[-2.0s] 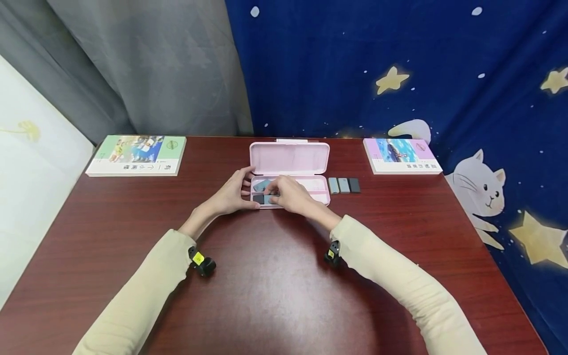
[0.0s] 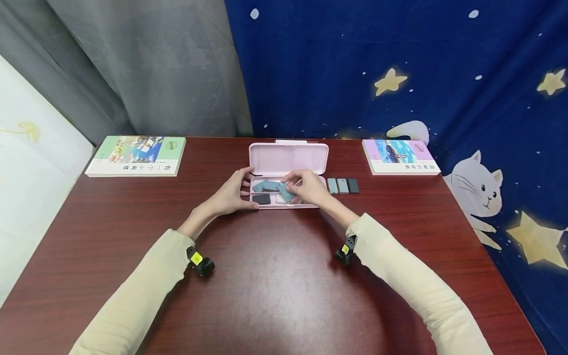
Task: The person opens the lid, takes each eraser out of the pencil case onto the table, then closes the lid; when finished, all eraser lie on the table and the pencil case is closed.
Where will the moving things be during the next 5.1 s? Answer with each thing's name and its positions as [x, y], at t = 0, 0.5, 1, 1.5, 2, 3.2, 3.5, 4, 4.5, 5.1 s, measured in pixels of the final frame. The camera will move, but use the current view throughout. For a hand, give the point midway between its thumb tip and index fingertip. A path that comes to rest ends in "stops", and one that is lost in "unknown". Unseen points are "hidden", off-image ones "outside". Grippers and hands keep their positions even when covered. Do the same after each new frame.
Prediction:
blue eraser: [286, 192] [288, 193] [289, 192] [298, 193] [308, 193] [345, 192] [356, 190] [362, 192] [365, 187] [365, 186]
right hand: [279, 186] [281, 186] [283, 187] [292, 187] [302, 187] [342, 186] [352, 184] [360, 186] [361, 182] [361, 181]

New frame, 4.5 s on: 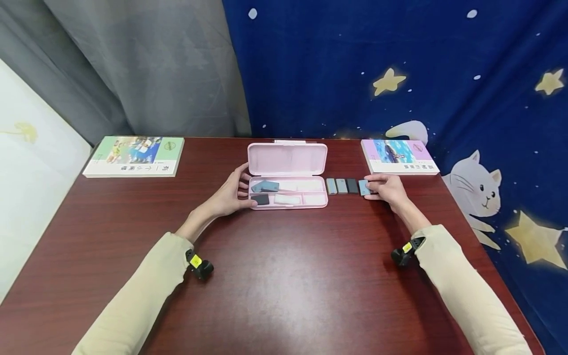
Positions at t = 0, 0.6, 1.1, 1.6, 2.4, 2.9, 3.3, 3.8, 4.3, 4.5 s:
right hand: [360, 182] [360, 181] [360, 181] [361, 182] [343, 181] [303, 184] [283, 188] [278, 197] stops

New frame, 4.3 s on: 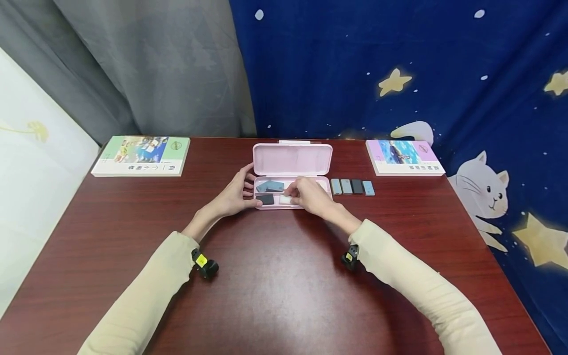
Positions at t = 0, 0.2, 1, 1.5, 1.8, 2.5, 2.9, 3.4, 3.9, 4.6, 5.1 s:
white eraser: [287, 199] [287, 200] [287, 201] [289, 200] [291, 195] [298, 191] [306, 195] [316, 194] [333, 189] [362, 188] [376, 188]
right hand: [283, 198] [283, 198] [281, 199] [280, 198] [282, 188] [291, 182] [299, 186] [311, 186] [330, 181] [361, 181] [374, 181]

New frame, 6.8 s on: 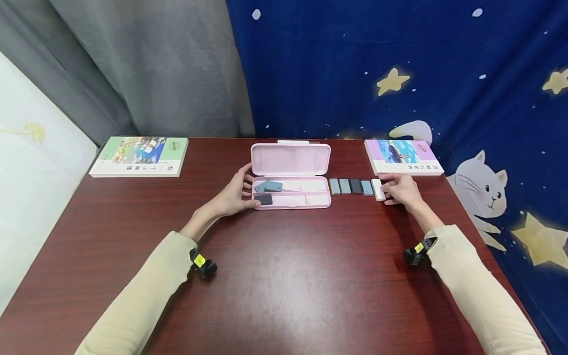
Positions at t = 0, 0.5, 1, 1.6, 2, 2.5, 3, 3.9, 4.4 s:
blue eraser: [273, 185] [273, 185] [273, 185] [273, 185] [273, 185] [270, 186] [271, 186] [278, 182] [290, 183]
right hand: [377, 183] [365, 180] [338, 177] [299, 180] [274, 181] [261, 183] [261, 183] [272, 175] [285, 178]

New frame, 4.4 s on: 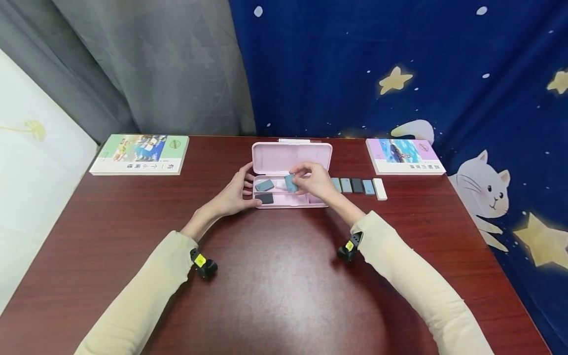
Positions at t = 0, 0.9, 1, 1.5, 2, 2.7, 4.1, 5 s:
blue eraser: [291, 182] [326, 192] [331, 194] [340, 203] [340, 205] stops
right hand: [286, 177] [322, 185] [327, 187] [336, 197] [336, 199] [335, 200] [317, 189] [282, 181]

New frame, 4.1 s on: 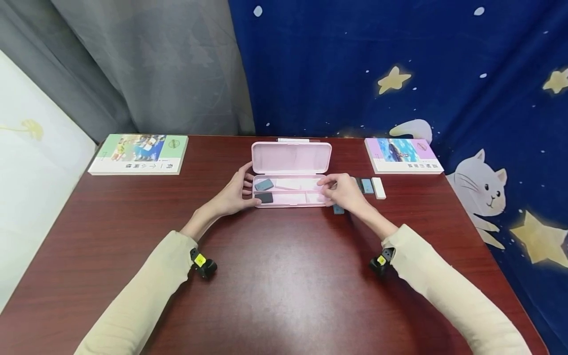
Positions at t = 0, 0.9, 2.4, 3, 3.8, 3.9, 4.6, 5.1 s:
white eraser: [288, 183] [282, 183] [282, 183] [291, 177] [302, 183] [305, 184] [318, 189] [326, 189]
right hand: [316, 188] [281, 180] [279, 181] [285, 167] [298, 175] [300, 175] [314, 181] [323, 181]

